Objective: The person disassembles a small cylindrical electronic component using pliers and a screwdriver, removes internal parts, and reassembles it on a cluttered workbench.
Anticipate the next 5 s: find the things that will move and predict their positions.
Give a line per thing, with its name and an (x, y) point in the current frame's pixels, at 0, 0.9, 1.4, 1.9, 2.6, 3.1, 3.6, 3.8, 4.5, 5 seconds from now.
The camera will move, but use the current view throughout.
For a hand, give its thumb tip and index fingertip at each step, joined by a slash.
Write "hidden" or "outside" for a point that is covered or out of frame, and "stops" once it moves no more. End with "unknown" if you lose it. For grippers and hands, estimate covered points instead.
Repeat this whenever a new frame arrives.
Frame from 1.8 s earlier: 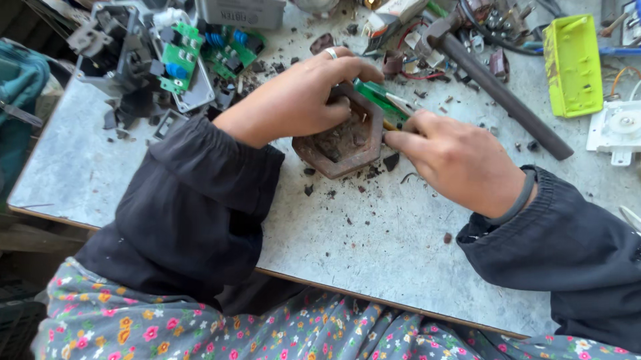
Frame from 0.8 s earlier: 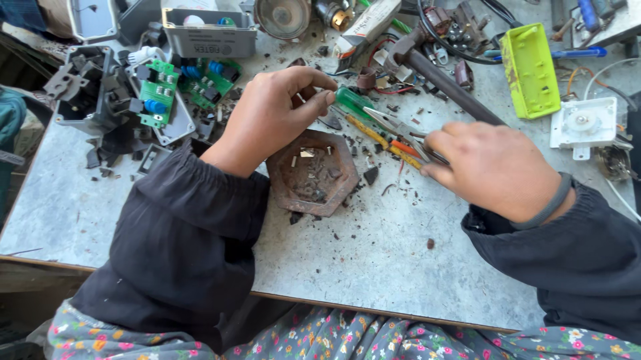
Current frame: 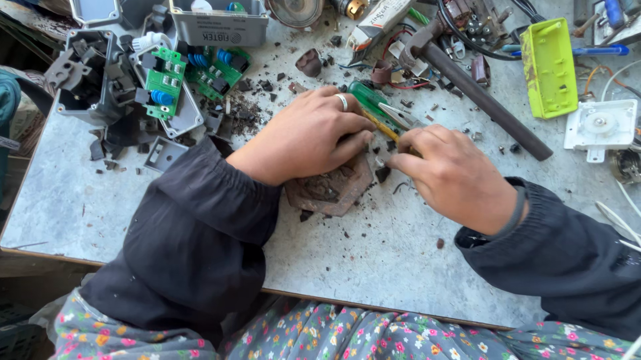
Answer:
metal needle-nose pliers: (405, 120) (405, 120) (405, 120) (405, 120) (432, 139) (404, 115) (365, 172) (369, 174) (374, 185) (393, 152)
brass and black bulb socket with wires: (355, 7) (355, 7) (355, 7) outside outside (331, 48) (327, 109) (343, 115) (350, 129) (369, 104)
dark dome-shaped socket cap: (345, 0) (345, 0) (345, 0) hidden hidden (315, 65) (314, 92) (314, 106) (339, 99) (360, 93)
left hand: (368, 139)/(367, 129) (375, 137)/(367, 123) outside outside outside (309, 16)/(333, 33) (330, 73)/(333, 94) (349, 90)/(346, 95) (358, 100)/(356, 115) (367, 109)/(372, 66)
right hand: (410, 172)/(392, 160) (411, 164)/(405, 157) (414, 166)/(405, 157) (416, 161)/(407, 152) (461, 145)/(464, 139) (430, 148)/(418, 134) (386, 189)/(369, 190) (388, 186)/(367, 184) (386, 225)/(377, 206) (402, 158)/(359, 169)

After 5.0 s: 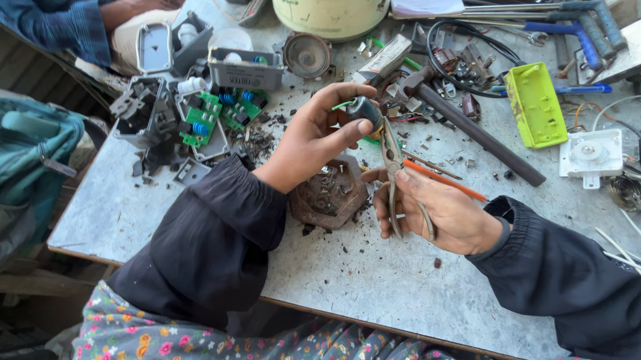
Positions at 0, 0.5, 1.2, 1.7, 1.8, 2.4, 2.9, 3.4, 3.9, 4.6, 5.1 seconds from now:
metal needle-nose pliers: (393, 162) (402, 161) (401, 162) (413, 143) stops
brass and black bulb socket with wires: (373, 123) (370, 99) (376, 103) (411, 151) (417, 162) (408, 190) (410, 175) (408, 173) (409, 171) (411, 168) (415, 170)
dark dome-shaped socket cap: (362, 110) (351, 89) (354, 93) (393, 144) (399, 156) (389, 187) (388, 171) (386, 167) (388, 167) (391, 165) (394, 164)
thin metal threaded ring: hidden (364, 97) (390, 127) (409, 149) (416, 160) (404, 189) (404, 172) (402, 171) (404, 170) (409, 167) (411, 169)
left hand: (368, 124)/(373, 91) (348, 97)/(354, 71) (353, 108)/(358, 74) (389, 166)/(396, 126) (395, 179)/(406, 139) (402, 211)/(371, 175) (402, 185)/(374, 171) (397, 177)/(376, 170) (399, 181)/(374, 171) (401, 172)/(384, 167) (404, 184)/(394, 158)
right hand: (402, 169)/(365, 180) (412, 170)/(369, 173) (411, 175)/(374, 172) (421, 175)/(428, 124) (413, 192)/(414, 146) (404, 212)/(401, 174) (400, 205)/(408, 161) (404, 210)/(420, 147) (402, 193)/(399, 161) (409, 182)/(410, 154) (408, 191)/(414, 155)

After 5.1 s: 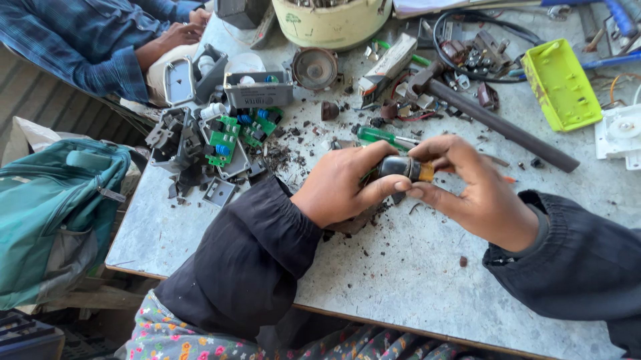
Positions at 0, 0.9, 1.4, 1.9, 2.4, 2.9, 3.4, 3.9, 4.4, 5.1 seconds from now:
brass and black bulb socket with wires: (419, 171) (421, 178) (423, 170) (416, 168) (415, 169) (409, 158) (390, 119) (406, 142) (425, 177) (413, 175)
dark dome-shaped socket cap: (395, 167) (399, 173) (397, 168) (396, 166) (393, 168) (383, 153) (368, 125) (384, 144) (406, 173) (392, 171)
thin metal threaded ring: (414, 170) (420, 177) (417, 169) (413, 166) (411, 168) (424, 157) (417, 150) (430, 127) stops
left hand: (406, 187)/(396, 160) (405, 185)/(390, 173) (405, 182)/(391, 165) (402, 181)/(387, 166) (399, 179)/(382, 168) (389, 159)/(384, 150) (370, 135)/(378, 115) (392, 168)/(389, 128) (402, 193)/(407, 152) (408, 182)/(384, 175)
right hand: (413, 193)/(416, 155) (413, 198)/(417, 160) (409, 191)/(410, 160) (414, 174)/(401, 156) (406, 185)/(407, 160) (415, 176)/(424, 141) (423, 167)/(423, 143) (417, 169)/(422, 116) (411, 198)/(415, 176) (417, 187)/(404, 153)

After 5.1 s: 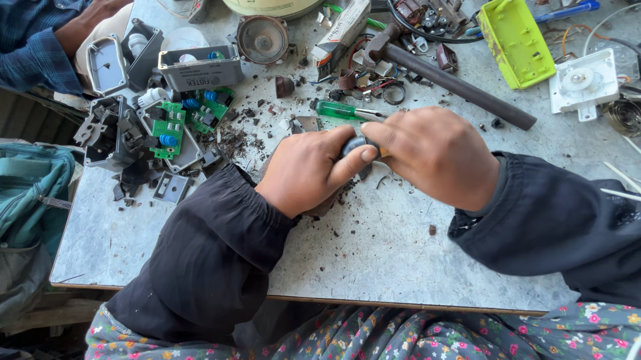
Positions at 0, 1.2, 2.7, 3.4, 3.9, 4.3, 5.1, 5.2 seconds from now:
brass and black bulb socket with wires: (377, 149) (362, 124) (361, 130) (372, 135) (374, 109) (379, 107) (369, 128) (366, 137)
dark dome-shaped socket cap: (356, 147) (338, 127) (344, 132) (336, 132) (322, 114) (307, 98) (256, 92) (256, 92)
left hand: (372, 156)/(348, 152) (358, 139)/(332, 125) (362, 143)/(333, 127) (359, 149)/(340, 126) (338, 135)/(342, 91) (310, 118)/(321, 69) (349, 142)/(354, 117) (342, 125)/(353, 116)
right hand: (382, 161)/(365, 126) (374, 165)/(378, 88) (361, 193)/(360, 106) (379, 157)/(385, 120) (388, 119)/(386, 97) (401, 104)/(389, 93) (395, 118)/(375, 118) (393, 124)/(370, 123)

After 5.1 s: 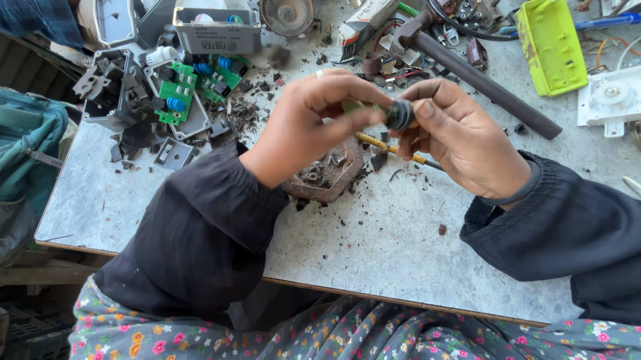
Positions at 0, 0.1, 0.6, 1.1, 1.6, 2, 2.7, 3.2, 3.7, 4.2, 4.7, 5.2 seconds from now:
brass and black bulb socket with wires: (400, 114) (395, 123) (406, 125) (393, 107) (393, 130) (390, 134) (390, 125) (392, 121) (364, 85) (382, 114) (386, 125) (351, 76)
long screwdriver with yellow-sleeved shaft and green handle: (396, 151) (396, 151) (396, 151) (396, 151) (396, 151) (396, 151) (396, 151) (396, 151) (396, 151) (396, 151) (396, 151) (408, 155)
left hand: (378, 126)/(387, 99) (374, 107)/(385, 99) (388, 139)/(408, 102) (378, 120)/(390, 89) (385, 131)/(398, 117) (383, 125)/(403, 119) (388, 135)/(410, 87) (386, 124)/(411, 91) (358, 86)/(376, 53) (383, 135)/(402, 83) (387, 144)/(406, 96) (343, 72)/(362, 47)
right hand: (429, 106)/(405, 105) (425, 113)/(400, 109) (434, 102)/(412, 105) (420, 120)/(426, 100) (410, 132)/(424, 122) (416, 133)/(422, 121) (418, 123)/(409, 104) (418, 118)/(402, 94) (445, 112)/(440, 98) (417, 133)/(416, 116) (411, 147)/(410, 125) (417, 178)/(428, 154)

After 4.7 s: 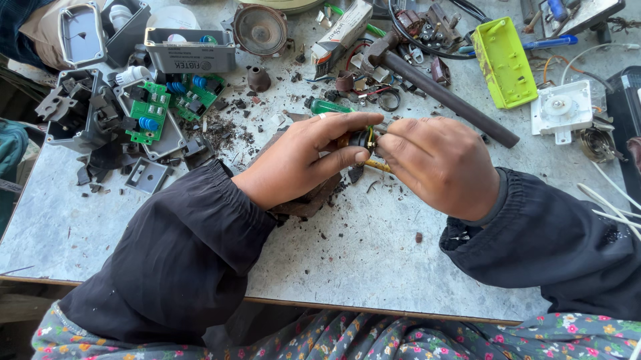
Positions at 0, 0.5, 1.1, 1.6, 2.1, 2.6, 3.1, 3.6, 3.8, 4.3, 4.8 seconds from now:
brass and black bulb socket with wires: (363, 140) (328, 94) (262, 61) (260, 75) (263, 77) (268, 77) (281, 77) (285, 75) (289, 73) (315, 85) (367, 137)
long screwdriver with yellow-sleeved shaft and green handle: (380, 166) (385, 168) (377, 130) (370, 136) (372, 135) (373, 136) (382, 122) (385, 117) (394, 123) (364, 157) (389, 162)
left hand: (365, 158)/(380, 113) (321, 91)/(337, 68) (244, 53)/(264, 22) (248, 46)/(271, 46) (255, 46)/(275, 46) (262, 49)/(281, 52) (274, 54)/(291, 57) (278, 57)/(295, 54) (279, 58)/(298, 50) (324, 91)/(327, 52) (371, 150)/(382, 113)
right hand: (387, 161)/(385, 140) (393, 190)/(403, 167) (405, 151)/(394, 126) (397, 153)/(380, 130) (395, 151)/(379, 129) (395, 150)/(378, 130) (405, 137)/(392, 114) (402, 133)/(400, 113) (398, 135)/(406, 120) (377, 159)/(380, 144) (396, 146)/(400, 134)

